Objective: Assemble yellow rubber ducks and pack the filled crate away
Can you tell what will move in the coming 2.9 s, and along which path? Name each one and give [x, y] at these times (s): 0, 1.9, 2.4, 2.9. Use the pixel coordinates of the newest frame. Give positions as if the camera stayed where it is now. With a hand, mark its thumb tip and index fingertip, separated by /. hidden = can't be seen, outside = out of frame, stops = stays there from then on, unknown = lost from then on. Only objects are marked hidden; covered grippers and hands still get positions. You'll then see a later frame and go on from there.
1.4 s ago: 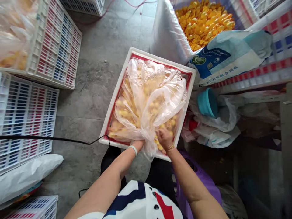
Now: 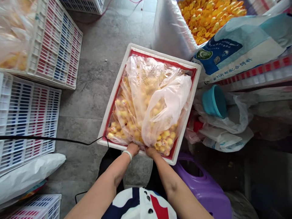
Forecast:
white crate of yellow rubber ducks: [150, 103] [151, 109] [133, 99] [107, 72]
translucent plastic liner bag: [151, 103] [151, 107] [132, 97] [101, 68]
left hand: [141, 150]/[139, 146] [104, 131]/[102, 132] [91, 127]/[90, 128] [66, 100]/[65, 102]

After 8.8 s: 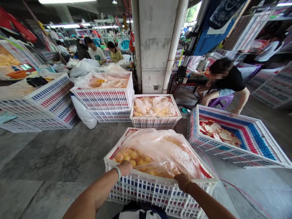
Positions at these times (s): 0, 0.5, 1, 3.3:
white crate of yellow rubber ducks: [159, 165] [159, 172] [164, 168] [159, 95]
translucent plastic liner bag: [159, 153] [159, 157] [164, 160] [160, 95]
left hand: [130, 175]/[129, 173] [123, 183]/[123, 184] [119, 196]/[121, 200] [130, 98]/[129, 100]
right hand: [177, 185]/[176, 184] [189, 198]/[183, 195] outside/[187, 207] unknown

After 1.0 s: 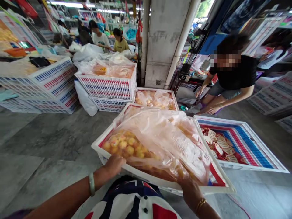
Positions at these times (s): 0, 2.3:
white crate of yellow rubber ducks: [160, 149] [161, 89]
translucent plastic liner bag: [161, 143] [162, 89]
left hand: [122, 166]/[122, 169] [134, 89]/[133, 91]

